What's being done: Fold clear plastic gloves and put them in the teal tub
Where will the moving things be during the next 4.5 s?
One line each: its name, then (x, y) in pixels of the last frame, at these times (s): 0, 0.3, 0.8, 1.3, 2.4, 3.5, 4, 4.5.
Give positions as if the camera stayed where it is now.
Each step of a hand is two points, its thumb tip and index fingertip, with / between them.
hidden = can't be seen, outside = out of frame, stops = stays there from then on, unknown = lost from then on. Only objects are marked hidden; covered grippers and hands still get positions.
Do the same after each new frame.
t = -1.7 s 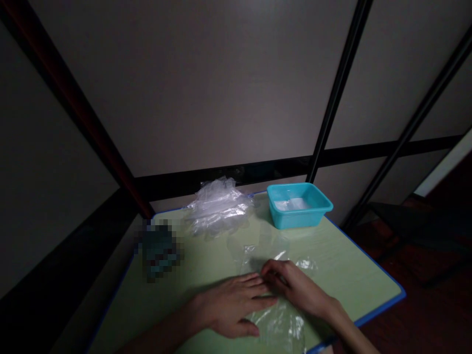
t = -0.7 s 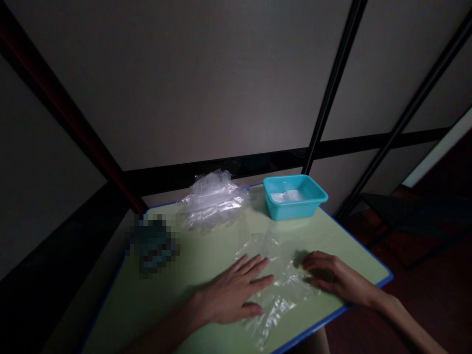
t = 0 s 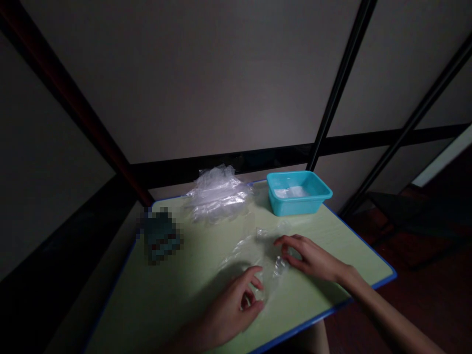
clear plastic glove: (258, 267) (257, 267) (259, 266) (256, 273) (260, 274) (260, 270) (258, 275) (260, 277)
left hand: (256, 305)/(264, 274) (249, 300)/(254, 272) outside/(267, 297) (244, 341)/(245, 296) (238, 323)/(240, 295) outside/(265, 302) (244, 346)/(249, 283) (237, 323)/(247, 280)
right hand: (285, 256)/(275, 250) (280, 246)/(269, 239) unknown

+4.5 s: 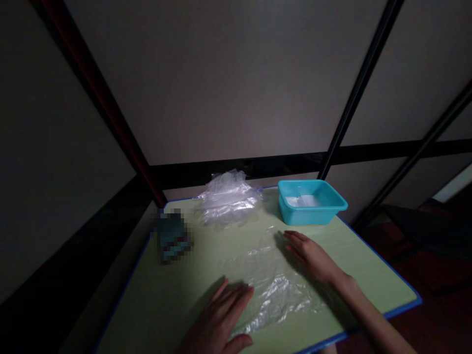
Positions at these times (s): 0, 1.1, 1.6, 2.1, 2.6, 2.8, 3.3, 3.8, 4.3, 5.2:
clear plastic glove: (270, 286) (269, 290) (268, 289) (265, 294) (269, 285) (268, 285) (269, 292) (270, 293) (269, 292) (271, 289)
left hand: (245, 333)/(257, 289) (256, 272)/(259, 251) (259, 279)/(263, 254) (253, 290)/(263, 277) (268, 313)/(277, 290) (250, 311)/(262, 293) (238, 287)/(247, 272) (236, 280)/(246, 268) (237, 278)/(247, 270) (239, 288)/(252, 273)
right hand: (287, 248)/(278, 236) (292, 274)/(279, 261) (285, 292)/(276, 256) (269, 250)/(258, 237) (261, 248)/(246, 240) (282, 272)/(266, 259) (309, 295)/(292, 289) (312, 302)/(293, 298) (309, 306)/(290, 305) (301, 306)/(281, 296)

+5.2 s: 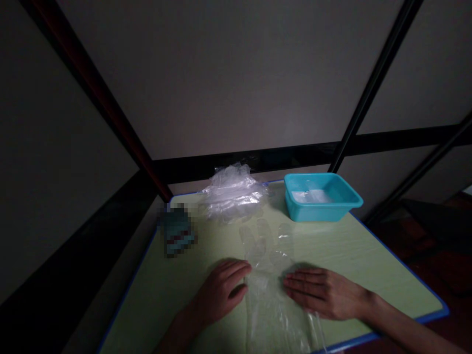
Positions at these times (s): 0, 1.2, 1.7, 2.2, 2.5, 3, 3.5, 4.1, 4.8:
clear plastic glove: (274, 289) (269, 257) (264, 245) (269, 247) (268, 248) (268, 253) (266, 252) (267, 250) (271, 265)
left hand: (242, 286)/(255, 271) (246, 263)/(251, 259) (248, 260)/(243, 241) (247, 262)/(236, 238) (245, 260)/(233, 235) (239, 271)/(239, 243) (268, 271)/(264, 245) (265, 285)/(268, 254) (251, 247)/(249, 252)
right hand: (306, 308)/(285, 297) (284, 247)/(282, 253) (280, 239)/(282, 242) (298, 252)/(299, 234) (297, 256)/(296, 237) (301, 262)/(292, 245) (275, 268)/(268, 241) (297, 271)/(289, 273) (297, 237)/(296, 231)

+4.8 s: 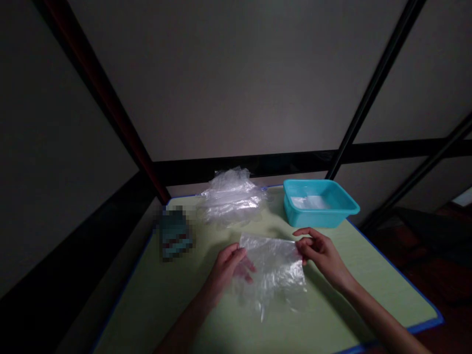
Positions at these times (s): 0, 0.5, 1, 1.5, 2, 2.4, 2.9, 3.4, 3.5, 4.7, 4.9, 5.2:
clear plastic glove: (271, 270) (259, 253) (258, 252) (265, 259) (261, 259) (261, 258) (260, 256) (258, 253) (257, 249) (256, 243) (255, 252) (253, 249)
left hand: (250, 252)/(248, 256) (236, 240)/(226, 225) (233, 249)/(233, 239) (261, 271)/(269, 249) (238, 250)/(244, 239) (238, 242)/(241, 243) (238, 243)/(241, 246) (233, 243)/(237, 247) (233, 244)/(236, 247) (228, 243)/(229, 237) (227, 245)/(229, 237) (275, 282)/(276, 251)
right hand: (297, 242)/(295, 237) (299, 289)/(302, 288) (267, 267)/(261, 233) (272, 274)/(265, 238) (282, 271)/(270, 242) (292, 280)/(288, 281) (294, 280)/(282, 277) (285, 263)/(278, 260) (284, 256)/(281, 258) (277, 240)/(275, 225) (283, 252)/(278, 237) (287, 267)/(279, 256)

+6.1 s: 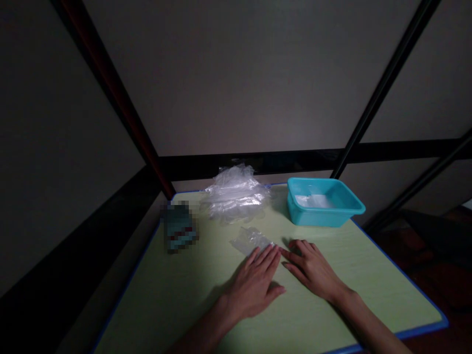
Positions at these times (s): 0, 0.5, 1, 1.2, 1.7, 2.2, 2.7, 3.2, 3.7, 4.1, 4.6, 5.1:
left hand: (286, 291)/(283, 254) (255, 256)/(255, 233) (232, 238)/(234, 227) (239, 252)/(245, 243) (239, 272)/(249, 262) (243, 276)/(256, 269) (247, 277)/(255, 265) (245, 253)/(247, 260) (243, 253)/(237, 230) (243, 253)/(238, 231) (251, 266)/(255, 243) (251, 269)/(254, 246)
right hand: (287, 265)/(278, 250) (287, 265)/(278, 251) (287, 267)/(285, 267) (296, 263)/(286, 261) (287, 270)/(279, 276) (274, 269)/(276, 272) (278, 266)/(271, 266) (264, 237)/(265, 231) (263, 231)/(261, 228) (248, 271)/(242, 239) (252, 275)/(246, 237) (252, 276)/(245, 239)

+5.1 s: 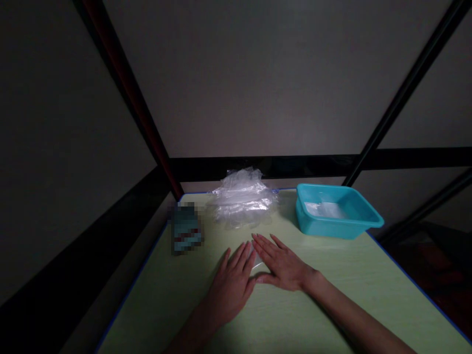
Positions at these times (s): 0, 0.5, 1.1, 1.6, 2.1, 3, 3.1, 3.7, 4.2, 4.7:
clear plastic glove: (258, 257) (260, 254) (263, 252) (315, 229) (331, 194) (317, 209) (316, 209) (315, 208) (323, 211) (323, 211)
left hand: (256, 278)/(260, 253) (252, 277)/(255, 248) (254, 253)/(254, 261) (284, 250)/(283, 255) (285, 243)/(285, 252) (285, 248)/(286, 256) (285, 248)/(286, 256) (285, 248)/(287, 257) (285, 250)/(288, 255) (282, 245)/(283, 251)
right hand: (257, 285)/(251, 245) (272, 262)/(266, 255) (271, 243)/(274, 236) (323, 221)/(324, 213) (340, 190)/(340, 192) (331, 220)/(329, 226) (336, 222)/(333, 228) (325, 222)/(312, 225) (290, 191)/(289, 194) (243, 200)/(244, 195)

